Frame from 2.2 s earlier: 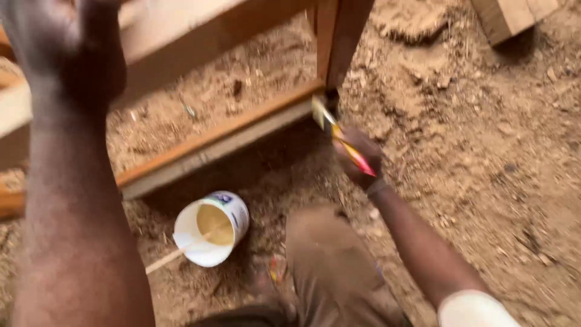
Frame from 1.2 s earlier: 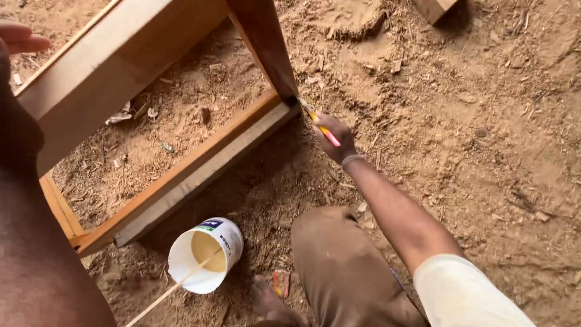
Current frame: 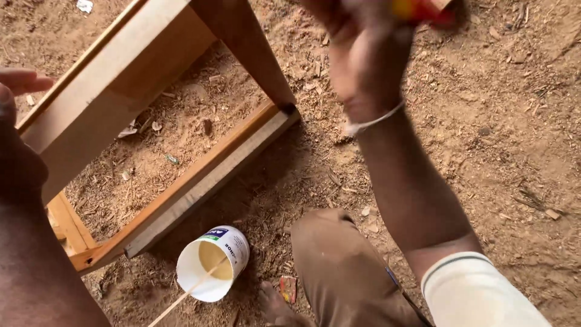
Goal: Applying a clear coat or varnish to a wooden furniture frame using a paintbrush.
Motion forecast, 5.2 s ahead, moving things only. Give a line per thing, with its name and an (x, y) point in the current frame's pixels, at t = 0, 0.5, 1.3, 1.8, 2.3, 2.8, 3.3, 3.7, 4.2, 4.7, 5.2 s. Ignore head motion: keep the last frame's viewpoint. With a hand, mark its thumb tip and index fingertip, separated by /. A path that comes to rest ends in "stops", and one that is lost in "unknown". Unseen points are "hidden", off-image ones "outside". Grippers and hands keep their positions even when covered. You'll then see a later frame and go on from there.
paintbrush with yellow and red handle: (407, 9) (340, 122) (321, 124) (318, 90) (296, 138) (189, 272) (197, 268) (203, 287) (216, 263) (213, 243) (129, 185)
left hand: outside/(35, 97) outside/(42, 108) outside/(38, 110) outside/(27, 90) outside/(27, 324) outside outside outside outside outside outside
right hand: outside/(360, 3) (342, 120)/(343, 119) (324, 122)/(325, 125) (334, 88)/(332, 89) (334, 155)/(352, 168) (193, 274)/(188, 271) (202, 271)/(199, 267) (216, 290)/(207, 287) (223, 263)/(220, 259) (226, 235)/(223, 234) (157, 193)/(147, 181)

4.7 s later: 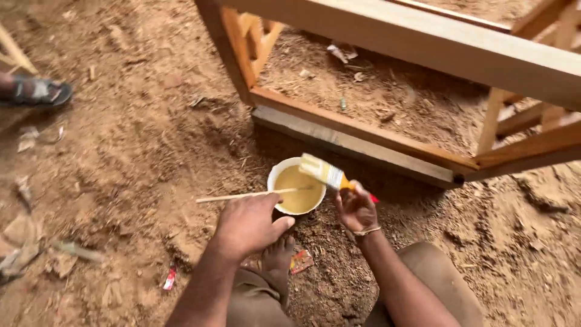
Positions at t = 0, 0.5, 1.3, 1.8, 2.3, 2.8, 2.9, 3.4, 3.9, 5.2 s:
paintbrush with yellow and red handle: (340, 181) (480, 118) (527, 126) (363, 104) outside (249, 61) (267, 68) (373, 102) (245, 62) outside
left hand: (290, 223)/(277, 199) (293, 219)/(283, 199) (275, 213)/(267, 200) (286, 214)/(277, 203) (257, 232)/(250, 217) (283, 273)/(268, 261) (283, 270)/(270, 253) (285, 268)/(274, 248) (285, 273)/(275, 251) (329, 111)/(324, 77)
right hand: (356, 188)/(353, 185) (487, 141)/(496, 131) (518, 152)/(528, 146) (345, 122)/(345, 112) (576, 206)/outside (243, 84)/(244, 78) (260, 97)/(259, 88) (350, 131)/(354, 122) (240, 79)/(238, 78) (544, 194)/(541, 187)

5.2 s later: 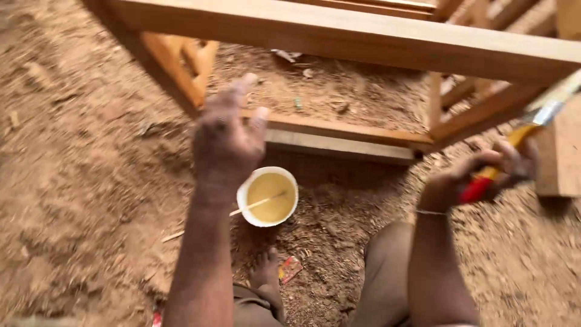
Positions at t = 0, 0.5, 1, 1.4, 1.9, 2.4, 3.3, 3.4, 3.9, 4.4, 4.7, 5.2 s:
paintbrush with yellow and red handle: (524, 132) (488, 120) (404, 129) (502, 155) (295, 183) (282, 178) (295, 188) (295, 191) (299, 184) (304, 172) (234, 66) (122, 50)
thin wooden stirring stick: (232, 213) (232, 213) (232, 213) (232, 213) (232, 213) (232, 213) (266, 230) (265, 231) (254, 239) stops
left hand: (266, 113)/(253, 79) (267, 112)/(259, 81) (260, 107)/(252, 84) (256, 108)/(249, 85) (222, 117)/(204, 94) (211, 159)/(192, 133) (270, 249)/(265, 252) (262, 241)/(258, 246) (220, 215)/(209, 201) (192, 193)/(187, 190) (179, 184)/(174, 179) (173, 175)/(170, 185)
right hand: (479, 153)/(476, 146) (518, 141)/(524, 136) (409, 151)/(412, 143) (482, 169)/(485, 166) (296, 187)/(297, 177) (285, 184)/(282, 178) (301, 198)/(298, 190) (301, 200)/(298, 192) (302, 192)/(302, 184) (314, 165)/(299, 167) (240, 65)/(248, 73) (126, 56)/(119, 44)

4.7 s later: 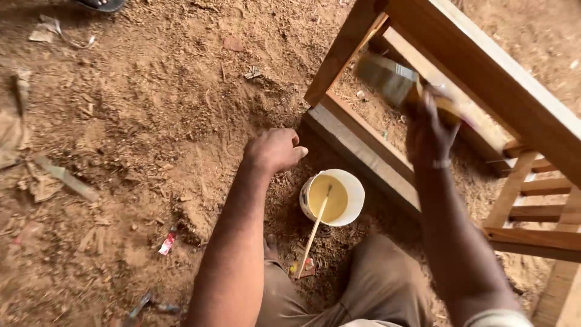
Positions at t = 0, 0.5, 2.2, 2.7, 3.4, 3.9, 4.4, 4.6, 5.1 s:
paintbrush with yellow and red handle: (416, 93) (379, 31) outside (348, 76) (340, 75) (337, 93) (300, 123) (305, 121) (308, 107)
left hand: (305, 152)/(294, 144) (302, 141)/(287, 147) (296, 143)/(282, 148) (292, 140)/(277, 152) (290, 141)/(274, 147) (276, 128)/(264, 108) (267, 123)/(252, 104) stops
right hand: (423, 95)/(423, 104) (378, 38)/(381, 26) (470, 8)/outside (331, 92)/(330, 81) (327, 96)/(332, 93) (334, 95)/(328, 97) (288, 141)/(288, 137) (297, 134)/(291, 125) (303, 124)/(297, 116)

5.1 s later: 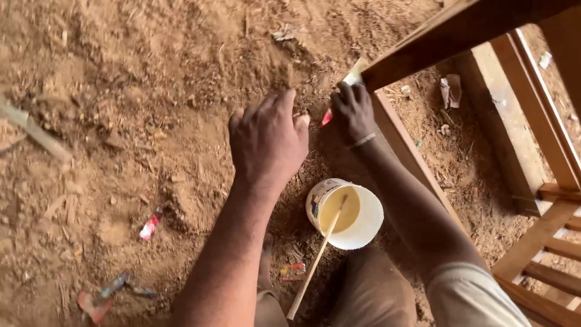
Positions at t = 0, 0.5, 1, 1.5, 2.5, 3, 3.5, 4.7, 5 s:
paintbrush with yellow and red handle: (346, 88) (327, 117) (360, 137) (372, 156) (381, 163) (361, 133) (390, 157) (353, 207) (365, 224)
left hand: (301, 120)/(284, 90) (299, 123)/(284, 91) (303, 119)/(287, 86) (301, 121)/(286, 87) (307, 122)/(293, 92) (325, 146)/(319, 133) (323, 158)/(320, 129) (323, 160)/(315, 128) (313, 174)/(312, 133)
right hand: (334, 107)/(329, 95) (320, 128)/(325, 128) (337, 161)/(342, 147) (356, 167)/(357, 162) (359, 196)/(377, 175) (355, 160)/(361, 150) (354, 162)/(362, 143) (354, 215)/(354, 206) (365, 236)/(368, 227)

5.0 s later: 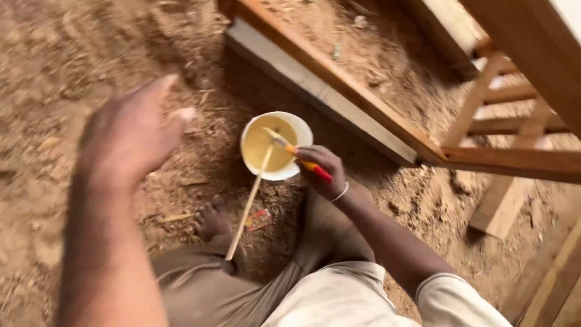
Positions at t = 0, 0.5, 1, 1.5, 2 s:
paintbrush with yellow and red handle: (295, 153) (310, 147) (394, 126) (375, 113) (408, 160)
left hand: (183, 120)/(169, 74) (197, 121)/(170, 84) (205, 145)/(184, 105) (238, 171)/(225, 138) (231, 202)/(213, 154)
right hand: (300, 164)/(299, 154) (322, 144)/(310, 152) (403, 134)/(401, 122) (381, 127)/(363, 114) (387, 179)/(390, 167)

